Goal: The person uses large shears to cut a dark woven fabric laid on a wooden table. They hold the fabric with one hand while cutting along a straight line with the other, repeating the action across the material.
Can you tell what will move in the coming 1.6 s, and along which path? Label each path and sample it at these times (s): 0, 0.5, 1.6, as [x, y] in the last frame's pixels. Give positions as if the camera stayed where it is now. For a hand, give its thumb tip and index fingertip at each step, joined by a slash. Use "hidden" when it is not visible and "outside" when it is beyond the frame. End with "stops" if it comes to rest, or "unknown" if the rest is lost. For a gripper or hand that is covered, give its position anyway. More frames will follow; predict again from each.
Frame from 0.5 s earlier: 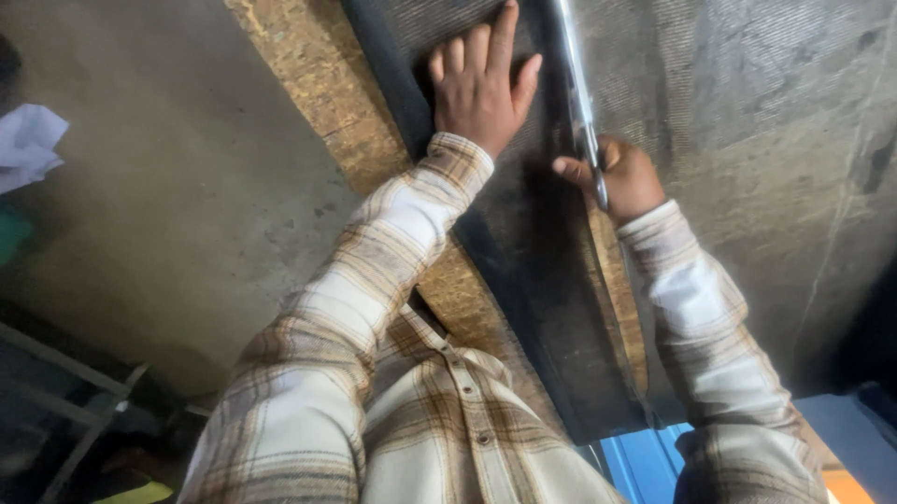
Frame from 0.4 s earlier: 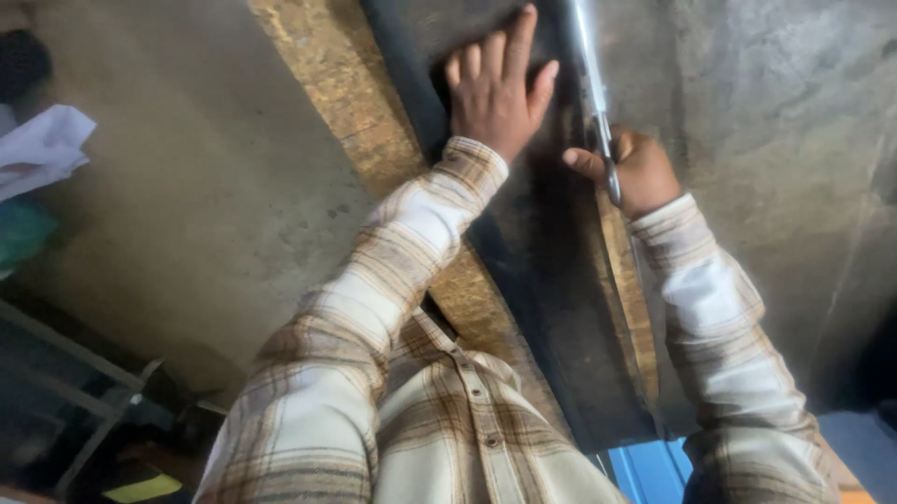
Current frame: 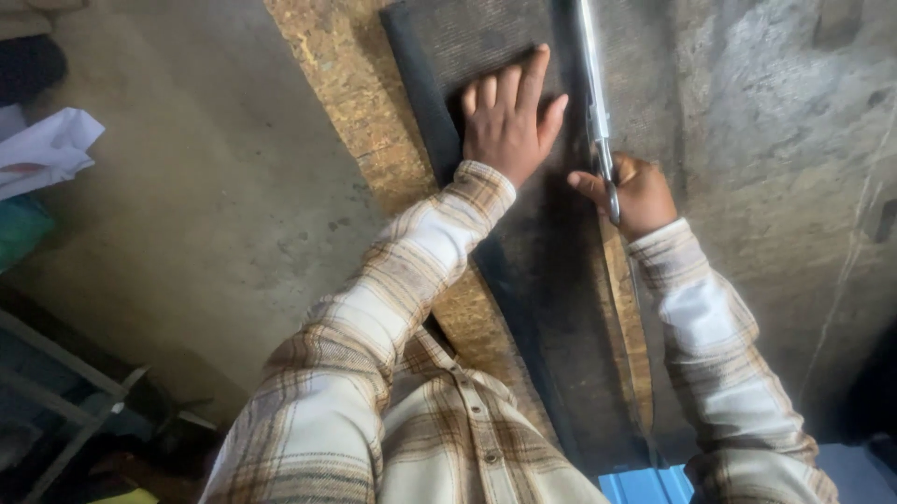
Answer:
large metal shears: [598, 120] [594, 81] [734, 261]
dark woven fabric strip: [540, 238] [540, 233] [532, 272]
left hand: [566, 96]/[542, 48] [566, 95]/[542, 46] [460, 171]/[441, 173]
right hand: [570, 176]/[606, 198] [563, 137]/[609, 157] [684, 299]/[714, 309]

